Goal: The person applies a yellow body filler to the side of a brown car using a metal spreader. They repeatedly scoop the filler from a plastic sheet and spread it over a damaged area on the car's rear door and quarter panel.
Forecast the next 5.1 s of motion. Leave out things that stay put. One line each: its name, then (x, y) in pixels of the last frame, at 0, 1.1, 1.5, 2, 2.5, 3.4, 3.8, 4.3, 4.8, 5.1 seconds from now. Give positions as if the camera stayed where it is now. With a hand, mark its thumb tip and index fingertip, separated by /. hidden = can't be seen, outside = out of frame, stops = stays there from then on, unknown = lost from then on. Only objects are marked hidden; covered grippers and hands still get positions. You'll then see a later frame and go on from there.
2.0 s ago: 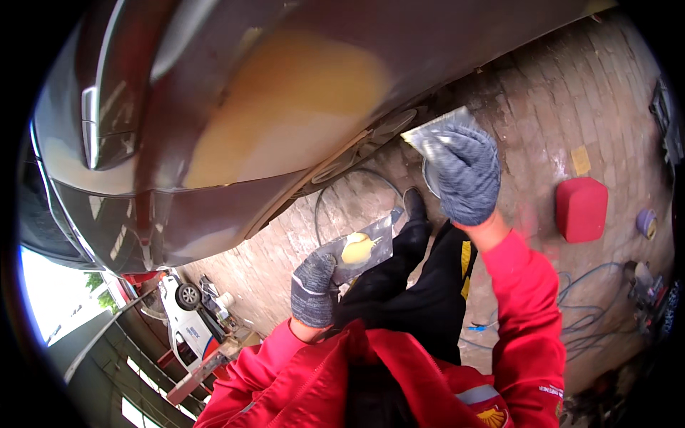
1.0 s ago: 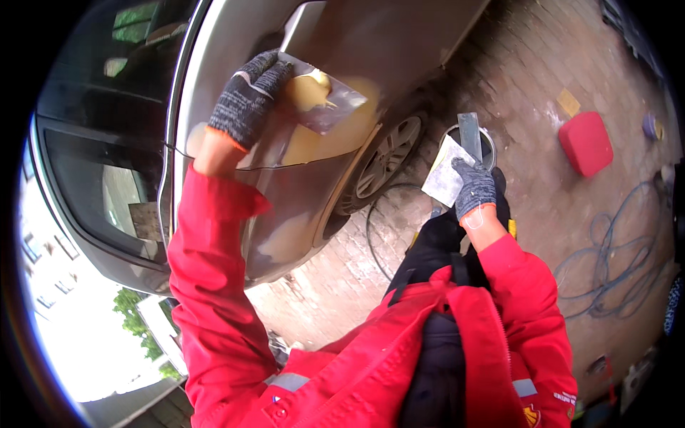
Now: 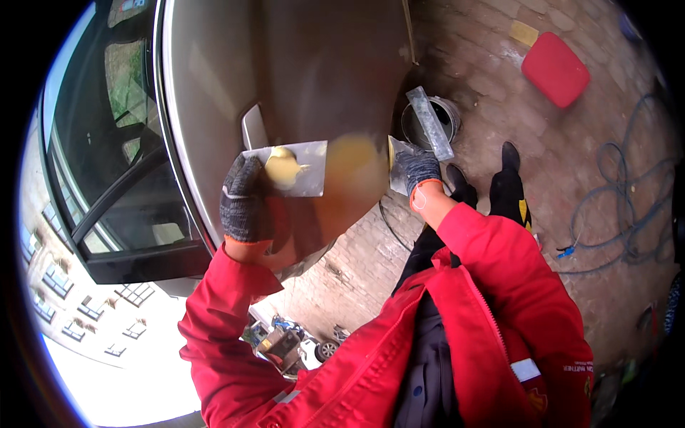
metal plate with yellow filler: (289, 168) (276, 163) (276, 164) (276, 163) (275, 165) (275, 169) (276, 171) stops
metal spreader: (404, 165) (326, 185) (389, 162) (335, 152) (393, 151) (350, 138) (322, 78) (334, 175) (318, 93) (321, 183)
brown car rear door: (219, 96) (225, 103) (225, 109) (226, 107) (229, 107) (225, 104) (221, 105) (220, 102) (217, 109) (217, 107)
left hand: (249, 158)/(272, 150) (244, 154)/(269, 137) (245, 154)/(264, 143) (245, 156)/(266, 138) (247, 154)/(267, 139) (247, 152)/(268, 141) (242, 154)/(267, 144) (241, 157)/(260, 150) (240, 159)/(255, 152) (241, 157)/(255, 152)
right hand: (402, 154)/(395, 146) (328, 194)/(323, 182) (387, 153)/(376, 143) (334, 166)/(331, 155) (388, 135)/(376, 131) (354, 149)/(347, 137) (328, 86)/(320, 74) (344, 167)/(330, 156) (330, 103)/(319, 91) (331, 187)/(316, 177)

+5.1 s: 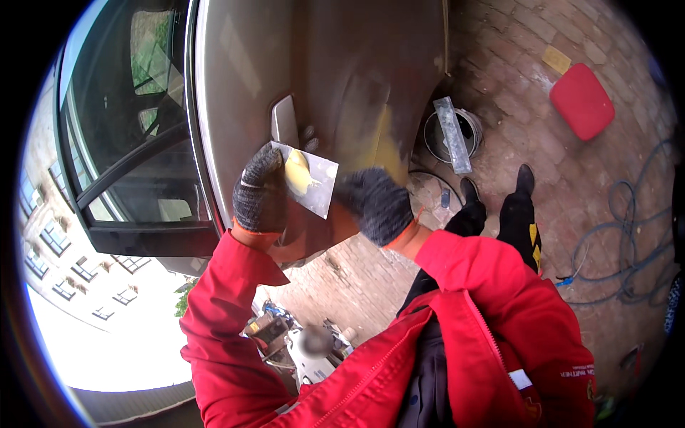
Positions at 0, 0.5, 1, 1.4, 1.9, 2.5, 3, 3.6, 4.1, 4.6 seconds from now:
metal plate with yellow filler: (304, 177) (303, 177) (295, 179) (292, 180) (308, 179) (309, 178) (300, 165) (290, 165) (295, 171) (282, 157)
metal spreader: (345, 188) (355, 78) (356, 229) (373, 82) (357, 208) (411, 160) (366, 219) (379, 120) (367, 223) (385, 123)
brown car rear door: (244, 94) (246, 96) (243, 99) (246, 113) (252, 163) (263, 149) (251, 134) (247, 133) (253, 135) (241, 127)
left hand: (268, 153)/(283, 150) (269, 154)/(286, 146) (264, 155)/(280, 147) (257, 162)/(275, 151) (274, 178)/(290, 163) (279, 178)/(295, 166) (263, 163)/(278, 148) (261, 165)/(274, 153) (265, 167)/(278, 157) (251, 160)/(264, 143)
right hand: (354, 195)/(340, 182) (371, 90)/(361, 75) (371, 219)/(361, 208) (383, 97)/(376, 83) (368, 219)/(357, 211) (418, 173)/(413, 161) (372, 228)/(363, 222) (394, 133)/(382, 119) (373, 232)/(364, 224) (394, 138)/(385, 126)

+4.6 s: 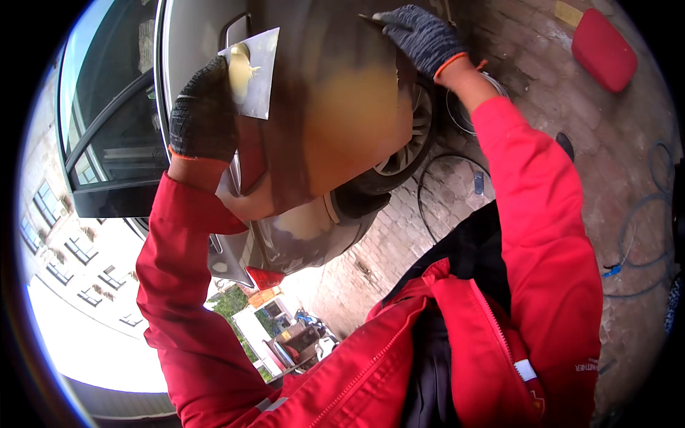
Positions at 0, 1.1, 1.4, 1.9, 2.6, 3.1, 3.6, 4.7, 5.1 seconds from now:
metal plate with yellow filler: (249, 73) (232, 94) (234, 93) (230, 108) (194, 122) (239, 96) (228, 110) (223, 112) (223, 103)
metal spreader: (374, 19) (377, 179) (310, 84) (316, 69) (386, 139) (304, 32) (369, 73) (394, 143) (379, 63)
brown car rear door: (199, 37) (192, 42) (188, 40) (180, 47) (183, 36) (188, 34) (186, 38) (188, 40) (190, 34)
left hand: (209, 74)/(229, 59) (200, 86)/(216, 73) (200, 88)/(214, 74) (195, 98)/(207, 82) (176, 109)/(189, 92) (195, 89)/(208, 73) (193, 95)/(207, 85) (193, 101)/(205, 87) (203, 96)/(210, 81)
right hand: (389, 37)/(375, 24) (401, 169)/(384, 159) (333, 90)/(315, 89) (336, 86)/(317, 88) (397, 143)/(390, 133) (322, 52)/(302, 49) (380, 89)/(364, 89) (403, 152)/(399, 136) (392, 78)/(382, 67)

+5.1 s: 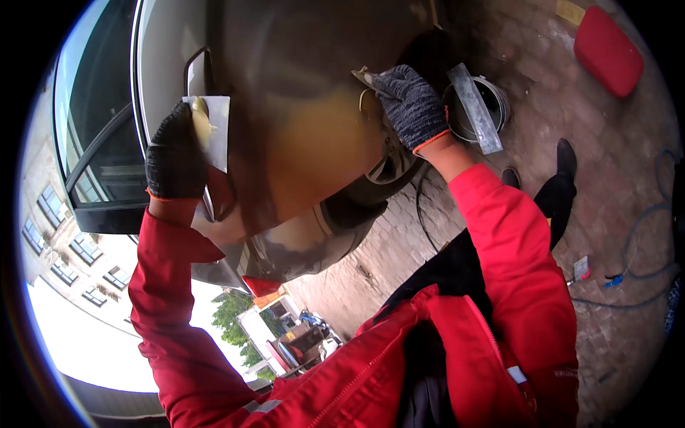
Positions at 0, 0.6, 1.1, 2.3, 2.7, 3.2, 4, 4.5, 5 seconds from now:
metal plate with yellow filler: (208, 128) (208, 133) (209, 133) (205, 141) (209, 140) (210, 140) (212, 128) (221, 114) (267, 107)
metal spreader: (368, 79) (392, 129) (374, 150) (381, 64) (392, 104) (376, 138) (363, 94) (400, 199) (432, 89)
brown car rear door: (169, 59) (169, 58) (171, 59) (172, 60) (168, 64) (172, 60) (169, 68) (173, 53) (185, 63)
left hand: (187, 123)/(193, 106) (186, 129)/(194, 111) (184, 134)/(189, 113) (173, 129)/(188, 109) (183, 140)/(192, 119) (179, 132)/(191, 110) (187, 124)/(193, 107) (183, 118)/(196, 100) (223, 90)/(233, 82)
right hand: (382, 95)/(370, 83) (400, 143)/(393, 132) (378, 159)/(373, 147) (394, 77)/(386, 64) (396, 115)/(388, 105) (376, 149)/(370, 138) (379, 107)/(371, 96) (394, 207)/(389, 190) (427, 71)/(428, 68)

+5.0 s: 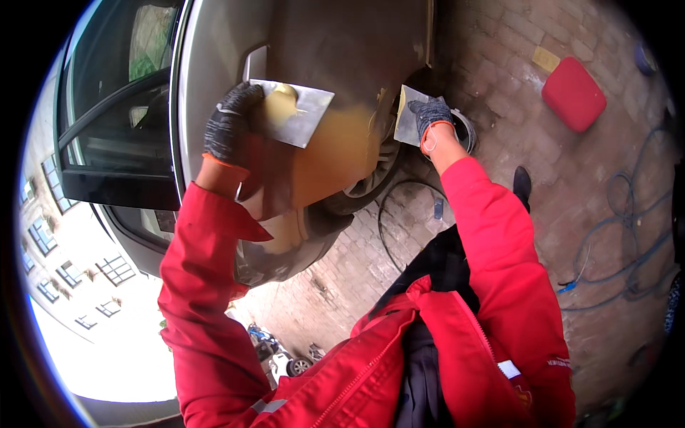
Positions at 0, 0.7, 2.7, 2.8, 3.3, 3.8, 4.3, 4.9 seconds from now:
metal plate with yellow filler: (290, 111) (300, 102) (302, 92) (301, 88) (295, 96) (283, 97) (273, 94) (266, 99)
metal spreader: (414, 117) (362, 223) (364, 106) (366, 63) (369, 141) (382, 95) (375, 154) (390, 119)
brown car rear door: (225, 51) (229, 46) (216, 77) (215, 79) (210, 84) (213, 64) (229, 46) (222, 38)
left hand: (254, 87)/(264, 83) (264, 80)/(272, 79) (260, 82)/(271, 74) (260, 81)/(271, 73) (252, 84)/(263, 76) (241, 82)/(257, 75) (237, 79)/(255, 70) (231, 83)/(245, 75)
right hand: (413, 101)/(413, 99) (371, 219)/(360, 209) (385, 104)/(361, 103) (381, 87)/(358, 82) (373, 154)/(354, 148) (403, 108)/(381, 96) (388, 160)/(377, 151) (392, 130)/(390, 118)

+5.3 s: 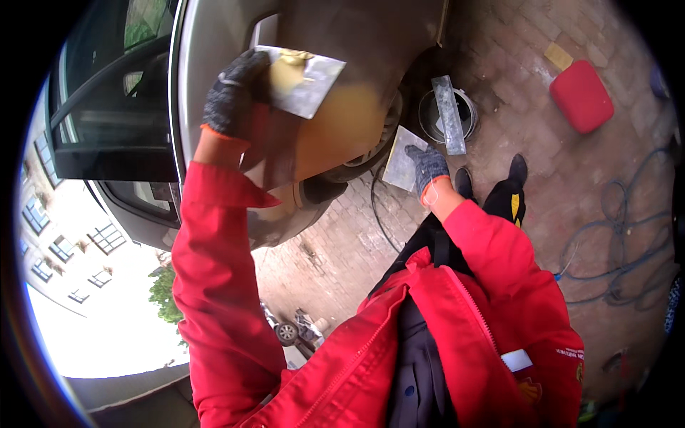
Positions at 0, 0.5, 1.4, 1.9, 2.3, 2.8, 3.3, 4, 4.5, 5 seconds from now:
metal plate with yellow filler: (299, 80) (323, 99) (340, 93) (345, 91) (334, 89) (343, 92) (336, 98) (337, 85) (348, 88) (339, 93)
metal spreader: (406, 159) (438, 109) (411, 107) (439, 88) (386, 86) (363, 3) (349, 91) (342, 126) (409, 175) (402, 161)
brown car rear door: (227, 27) (230, 41) (247, 29) (243, 23) (245, 30) (243, 44) (248, 39) (248, 35) (253, 41) (245, 56)
left hand: (254, 62)/(263, 56) (283, 90)/(290, 81) (299, 86)/(308, 78) (305, 82)/(303, 67) (306, 88)/(310, 71) (303, 88)/(315, 74) (290, 89)/(297, 69) (309, 85)/(302, 67) (309, 77)/(314, 69) (295, 72)/(306, 70)
right hand: (405, 147)/(411, 143) (443, 113)/(435, 98) (418, 90)/(413, 73) (448, 74)/(441, 55) (384, 69)/(386, 58) (356, 5)/outside (363, 104)/(350, 87) (344, 140)/(328, 121) (411, 164)/(410, 158) (390, 146)/(393, 143)

